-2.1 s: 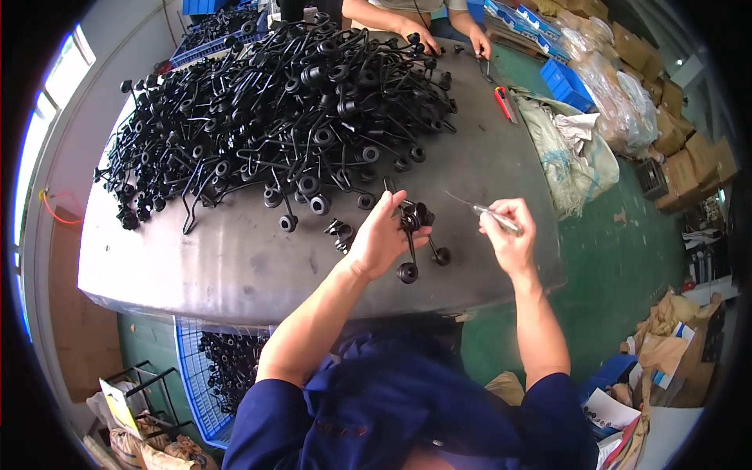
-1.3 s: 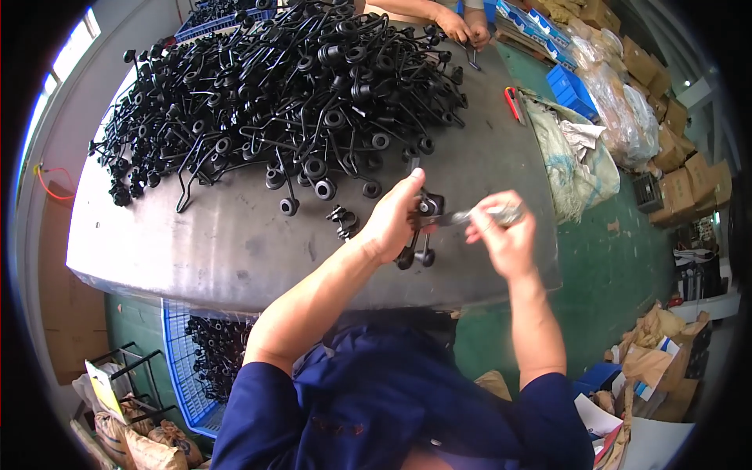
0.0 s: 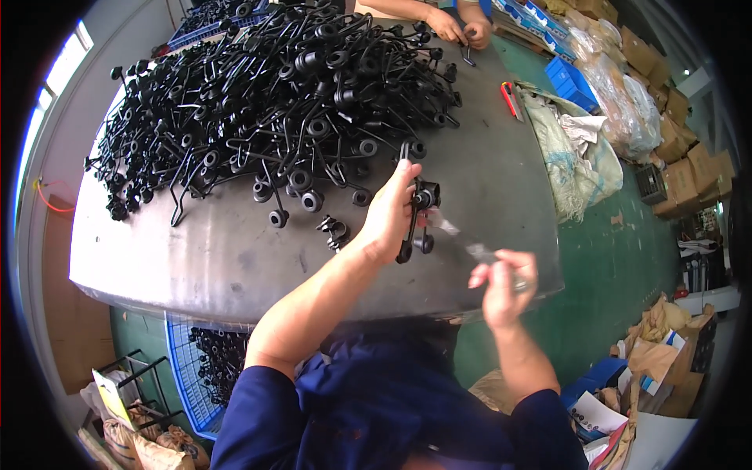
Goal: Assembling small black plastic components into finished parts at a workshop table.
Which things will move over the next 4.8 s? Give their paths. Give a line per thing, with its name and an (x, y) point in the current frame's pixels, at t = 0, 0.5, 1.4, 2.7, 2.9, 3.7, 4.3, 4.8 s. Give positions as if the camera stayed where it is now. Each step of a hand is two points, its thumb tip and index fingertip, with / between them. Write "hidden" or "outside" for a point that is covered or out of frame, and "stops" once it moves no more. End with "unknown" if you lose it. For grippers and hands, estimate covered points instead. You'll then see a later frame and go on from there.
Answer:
metal wrench with wrapped handle: (479, 251) (493, 208) (485, 247) (485, 226) stops
black wire bracket with clamp: (418, 206) (441, 237) (388, 214) hidden hidden hidden hidden hidden
small black bolt clamp: (334, 231) (334, 231) (334, 231) (334, 231) (335, 234) (409, 233) (403, 223) (400, 224)
left hand: (403, 163)/(420, 172) (448, 200)/(456, 213) (389, 196)/(385, 175) (176, 373)/(160, 368) (167, 325)/(154, 316) (402, 223)/(401, 211) (391, 214)/(392, 204) (392, 216)/(392, 205)
right hand: (496, 260)/(497, 252) (507, 187)/(506, 196) (497, 261)/(505, 246) (339, 245)/(335, 209) (343, 241)/(342, 217) (426, 227)/(422, 233) (420, 219)/(414, 218) (418, 222)/(414, 219)

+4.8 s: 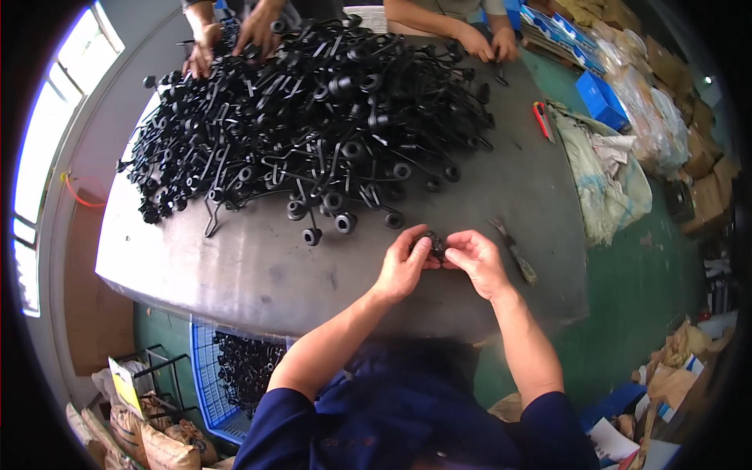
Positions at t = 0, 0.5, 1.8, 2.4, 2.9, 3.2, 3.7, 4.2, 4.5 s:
small black bolt clamp: (435, 247) (452, 257) (441, 282) (443, 285) (469, 255) (477, 260) (449, 272) (449, 274) (448, 278)
black V-shaped wire bracket: hidden hidden hidden (136, 173) (401, 275) (434, 268) stops
left hand: (428, 239)/(428, 227) (454, 261)/(445, 236) (221, 186)/(208, 170) (137, 165)/(140, 155) (411, 238)/(414, 237) (436, 241)/(431, 221) (431, 253)/(435, 255) (431, 264)/(433, 255) (429, 266)/(431, 254)
right hand: (453, 246)/(449, 243) (468, 262)/(464, 240) (429, 292)/(436, 271) (432, 290)/(439, 271) (458, 264)/(467, 244) (467, 268)/(476, 250) (445, 279)/(447, 258) (435, 281)/(443, 260) (436, 284)/(444, 264)

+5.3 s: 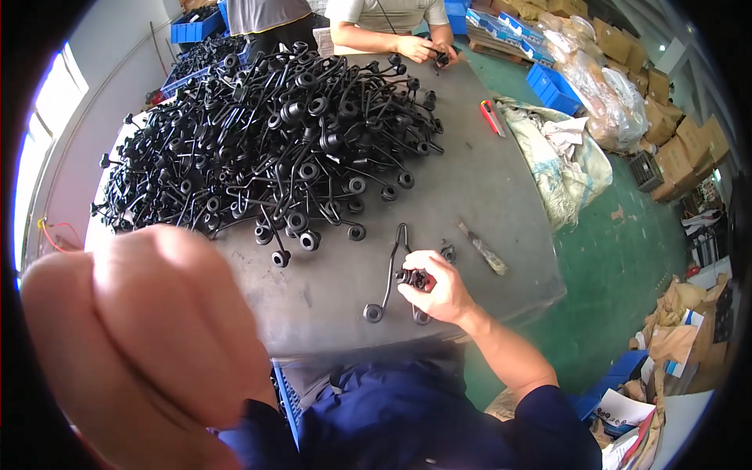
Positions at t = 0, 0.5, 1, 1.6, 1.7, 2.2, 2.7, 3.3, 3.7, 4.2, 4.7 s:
small black bolt clamp: (412, 278) (400, 269) (399, 270) (395, 265) stops
small black clamp washer: (448, 254) (448, 254) (448, 254) (448, 254) (447, 254) (417, 258) (409, 261) hidden hidden hidden hidden
left hand: (66, 368)/(95, 337) (374, 262)/(378, 256) (390, 263)/(393, 258) (391, 262)/(380, 245) (391, 262)/(381, 245) (385, 261)/(382, 245) (396, 262)/(383, 243) (398, 261)/(387, 248) (376, 243)/(386, 245) (371, 259)/(373, 267) (370, 265)/(370, 273)
right hand: (405, 286)/(409, 267) (397, 277)/(399, 257) (396, 279)/(398, 261) (468, 243)/(471, 232) (458, 254)/(462, 242) (424, 258)/(419, 252) (414, 265)/(414, 260) (454, 238)/(457, 225) (430, 257)/(436, 252) (412, 268)/(415, 261) (415, 279)/(412, 264)

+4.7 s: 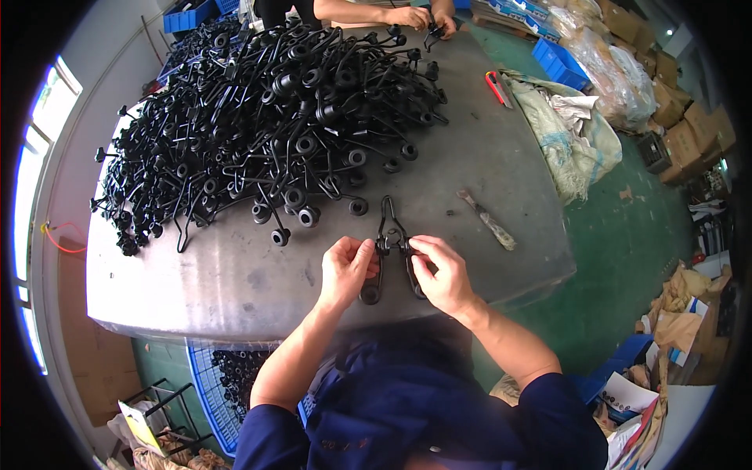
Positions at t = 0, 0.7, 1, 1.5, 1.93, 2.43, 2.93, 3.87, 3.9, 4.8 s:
small black nut: (450, 213) (450, 213) (436, 224) (409, 244) (403, 248) (406, 248) hidden hidden hidden (413, 251)
left hand: (370, 242)/(371, 251) (386, 261)/(372, 249) (385, 260)/(373, 252) (385, 260)/(373, 252) (382, 263)/(372, 255) (382, 263)/(373, 255) (374, 261)/(366, 254) (385, 263)/(373, 254) stops
right hand: (418, 256)/(415, 240) (411, 256)/(411, 246) (431, 240)/(433, 221) (413, 251)/(417, 246) (411, 255)/(410, 246) (409, 253)/(409, 244) (404, 250)/(403, 247) (413, 242)/(413, 264) (414, 241)/(415, 262) (417, 256)/(421, 252)

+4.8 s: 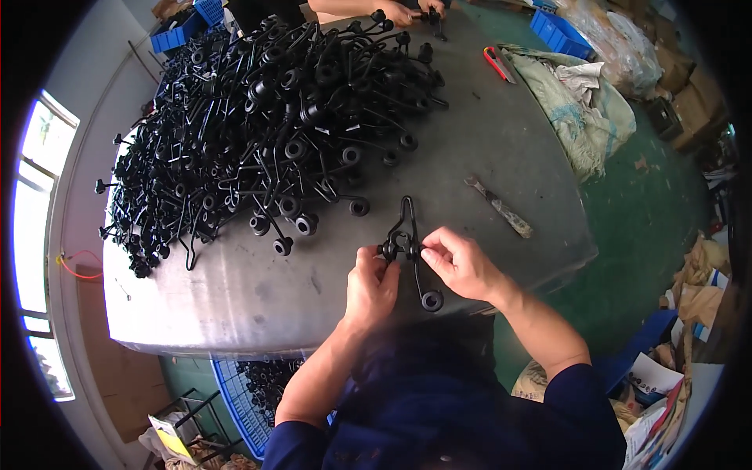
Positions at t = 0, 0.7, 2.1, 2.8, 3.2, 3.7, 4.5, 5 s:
metal wrench with wrapped handle: (499, 207) (499, 207) (478, 244) (486, 197) (499, 186) (501, 167) (493, 179) (482, 186)
small black bolt clamp: (401, 246) (402, 243) (411, 240) (314, 306) hidden hidden hidden hidden
black V-shaped wire bracket: (408, 254) (404, 251) (399, 238) (303, 305) (196, 377) (277, 387) hidden hidden
left hand: (395, 265)/(382, 252) (396, 262)/(379, 246) (423, 257)/(396, 208) (322, 322)/(290, 278) (199, 374)/(185, 377) (282, 387)/(273, 383) (180, 309)/(166, 300) (295, 162)/(260, 138)
right hand: (425, 253)/(430, 248) (426, 244)/(429, 255) (513, 247)/(514, 234) (516, 180)/(513, 190) (510, 194)/(513, 191) (518, 182)/(520, 180) (497, 198)/(504, 185) (489, 203)/(496, 194)

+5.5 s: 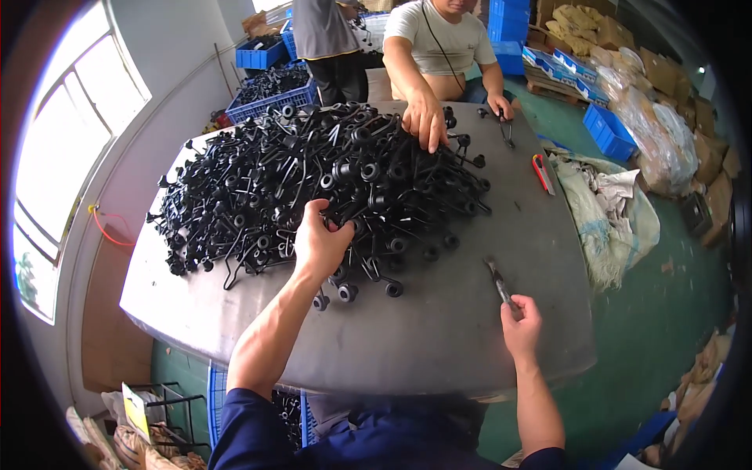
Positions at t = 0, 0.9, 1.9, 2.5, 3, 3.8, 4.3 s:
black V-shaped wire bracket: (334, 221) (311, 256) (455, 324) (449, 319) (435, 333) (447, 348) (447, 348)
small black bolt clamp: hidden hidden hidden (276, 219) (240, 246) (463, 321) (476, 314)
left hand: (348, 224)/(325, 204) (316, 270)/(299, 221) (297, 265)/(295, 253) (279, 230)/(273, 213) (249, 246)/(238, 231) (467, 295)/(464, 281) (458, 304)/(469, 285)
right hand: (506, 305)/(513, 299) (507, 304)/(513, 299) (468, 349)/(472, 335) (458, 355)/(462, 335) (447, 370)/(449, 345) (483, 319)/(474, 325) (498, 310)/(484, 325)

